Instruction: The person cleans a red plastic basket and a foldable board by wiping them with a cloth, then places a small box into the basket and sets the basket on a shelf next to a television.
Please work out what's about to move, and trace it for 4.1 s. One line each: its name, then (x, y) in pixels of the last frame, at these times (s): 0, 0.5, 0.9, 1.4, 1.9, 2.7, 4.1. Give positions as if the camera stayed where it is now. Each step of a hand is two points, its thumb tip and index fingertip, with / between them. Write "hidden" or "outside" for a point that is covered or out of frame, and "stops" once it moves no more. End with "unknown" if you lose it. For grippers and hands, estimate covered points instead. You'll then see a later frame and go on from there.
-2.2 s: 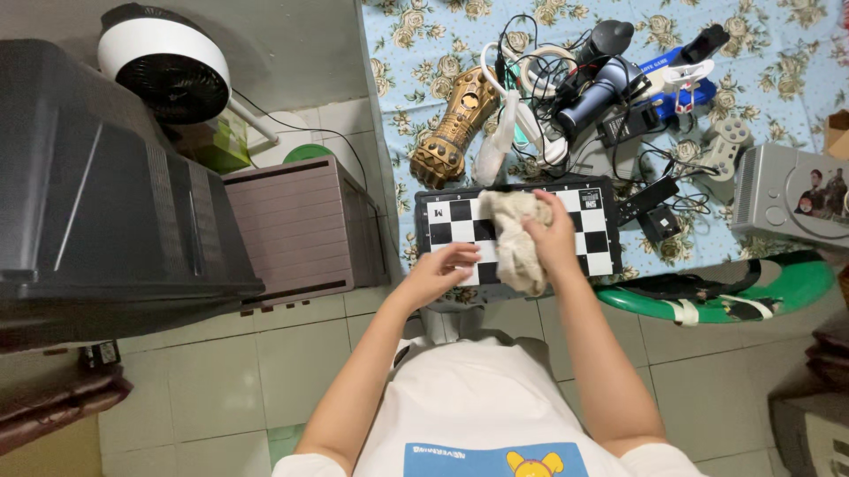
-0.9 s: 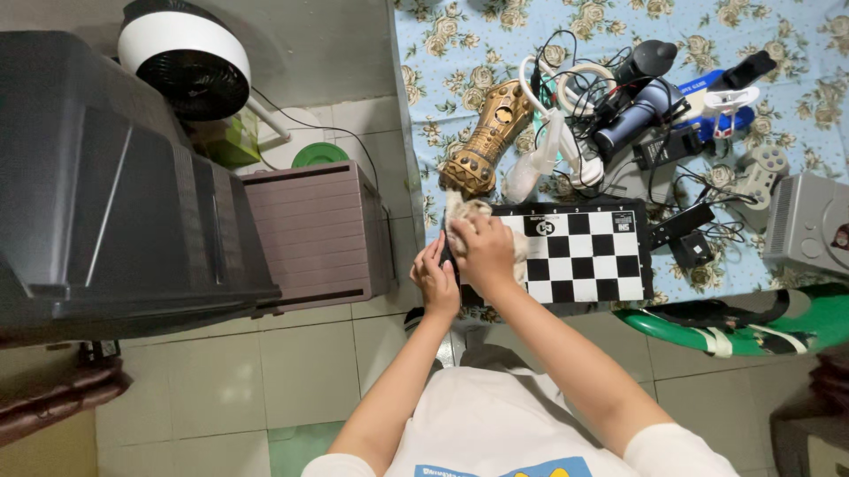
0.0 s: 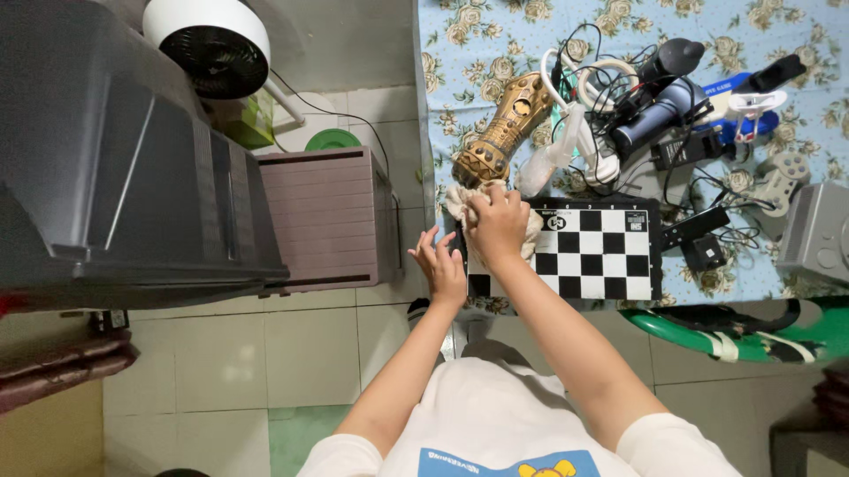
black and white folding chessboard: (560, 252) (561, 256) (555, 259) (556, 261) (549, 259) (546, 267) (553, 266)
beige cleaning cloth: (492, 223) (501, 265) (487, 270) (496, 271) (495, 297) (549, 248) (622, 244)
left hand: (458, 252)/(453, 235) (449, 260)/(456, 237) (438, 261)/(437, 244) (448, 235)/(452, 226) (451, 235)/(449, 224) (449, 239)/(440, 217) (493, 247)/(488, 227)
right hand: (468, 213)/(472, 203) (481, 267)/(479, 253) (459, 265)/(461, 257) (468, 283)/(467, 257) (482, 319)/(483, 308) (532, 224)/(548, 220) (596, 225)/(604, 213)

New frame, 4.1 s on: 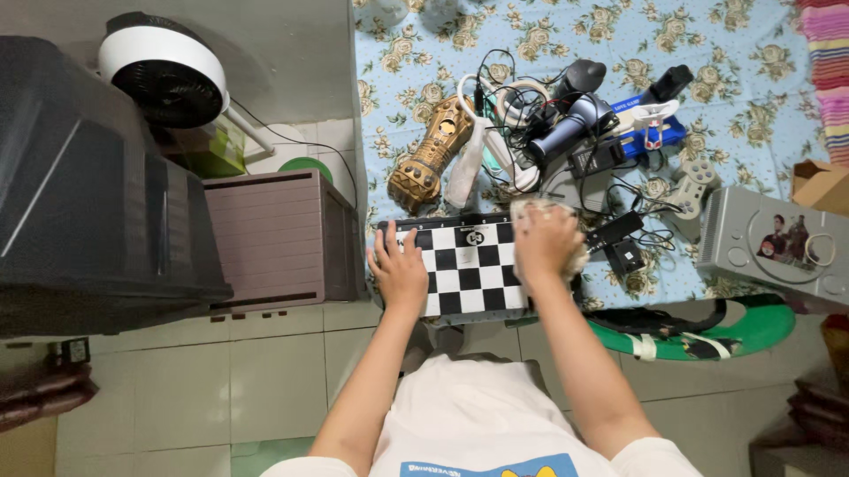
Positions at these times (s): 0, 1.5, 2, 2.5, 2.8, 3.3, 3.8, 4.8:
beige cleaning cloth: (547, 241) (568, 254) (540, 274) (542, 282) (517, 274) (522, 274) (413, 272) (539, 249)
left hand: (421, 251)/(415, 233) (449, 255)/(421, 226) (427, 269)/(426, 241) (406, 260)/(378, 235) (401, 272)/(376, 244) (393, 278)/(370, 247) (384, 270)/(379, 240) (389, 270)/(383, 245)
right hand: (521, 224)/(529, 212) (558, 232)/(568, 217) (514, 263)/(528, 243) (530, 273)/(540, 258) (496, 267)/(512, 250) (520, 258)/(531, 242) (382, 277)/(383, 254) (523, 234)/(536, 213)

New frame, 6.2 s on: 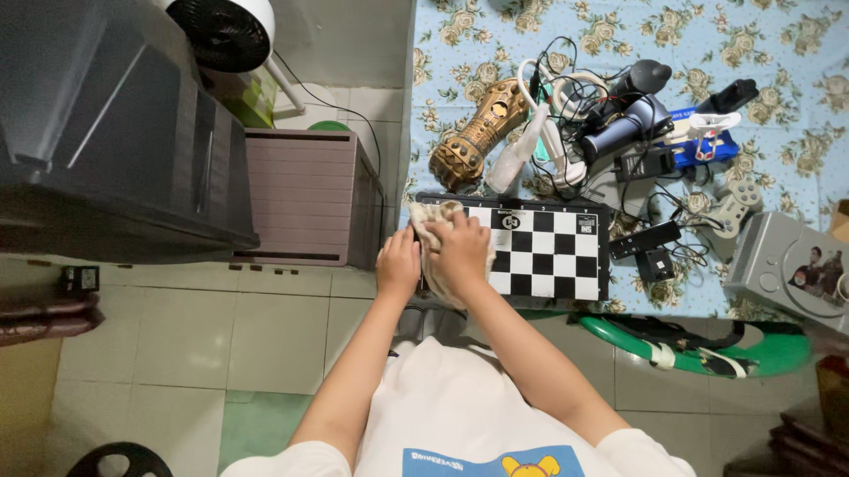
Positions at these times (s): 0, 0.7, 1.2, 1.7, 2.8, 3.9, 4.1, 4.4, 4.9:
black and white folding chessboard: (511, 253) (506, 252) (506, 250) (507, 245) (506, 247) (511, 242) (525, 245) (538, 249) (539, 250)
beige cleaning cloth: (446, 250) (506, 258) (540, 271) (449, 242) (443, 241) (620, 254) (637, 243) (577, 245) (546, 250)
left hand: (417, 245)/(412, 232) (414, 244)/(408, 220) (415, 245)/(409, 220) (414, 243)/(408, 220) (411, 243)/(407, 220) (434, 213)/(424, 220) (437, 223)/(431, 217) (429, 242)/(429, 220) (428, 243)/(424, 213)
right hand: (431, 248)/(427, 228) (479, 254)/(490, 234) (532, 262)/(542, 246) (428, 253)/(426, 228) (417, 248)/(425, 223) (646, 239)/(659, 223) (648, 215)/(659, 202) (540, 215)/(546, 210) (516, 211)/(512, 206)

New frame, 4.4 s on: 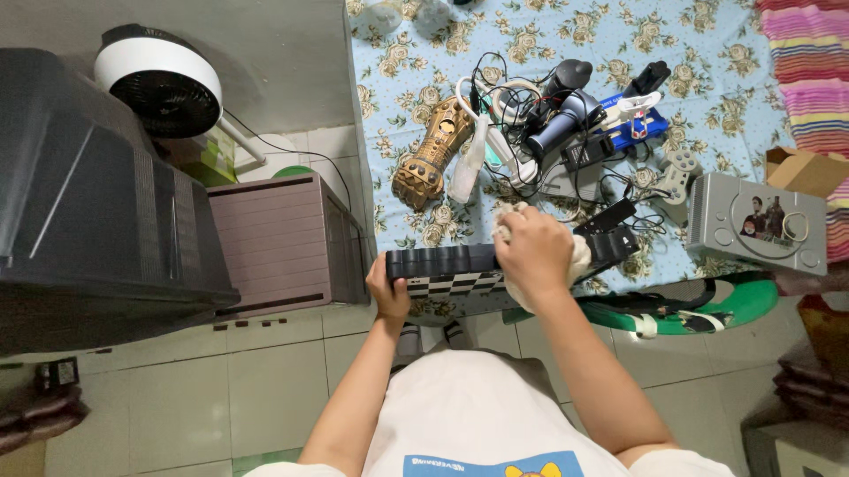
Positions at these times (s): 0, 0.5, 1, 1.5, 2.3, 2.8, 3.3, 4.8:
black and white folding chessboard: (504, 265) (507, 266) (505, 271) (490, 274) (468, 264) (497, 210) (479, 205) (488, 206)
beige cleaning cloth: (539, 256) (510, 265) (425, 274) (572, 266) (569, 269) (594, 177) (510, 198) (562, 190)
left hand: (401, 277)/(399, 256) (400, 278)/(393, 249) (382, 255)/(399, 249) (365, 260)/(386, 254) (540, 256)/(538, 239) (541, 197)/(500, 161) (473, 190)/(440, 182) (447, 203)/(419, 174)
right hand: (500, 234)/(505, 228) (476, 235)/(471, 230) (383, 262)/(385, 253) (578, 229)/(589, 227) (603, 238)/(584, 234) (621, 111)/(615, 102) (453, 173)/(470, 158) (618, 139)/(614, 127)

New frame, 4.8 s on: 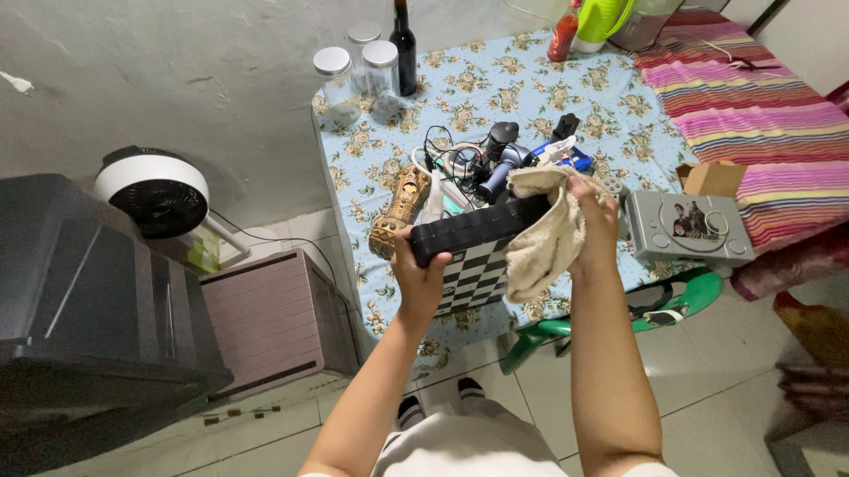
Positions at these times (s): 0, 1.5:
black and white folding chessboard: (484, 252) (467, 251)
beige cleaning cloth: (544, 232) (539, 255)
left hand: (450, 252)/(422, 234) (395, 271)/(395, 253)
right hand: (579, 184)/(574, 176) (524, 245)/(525, 219)

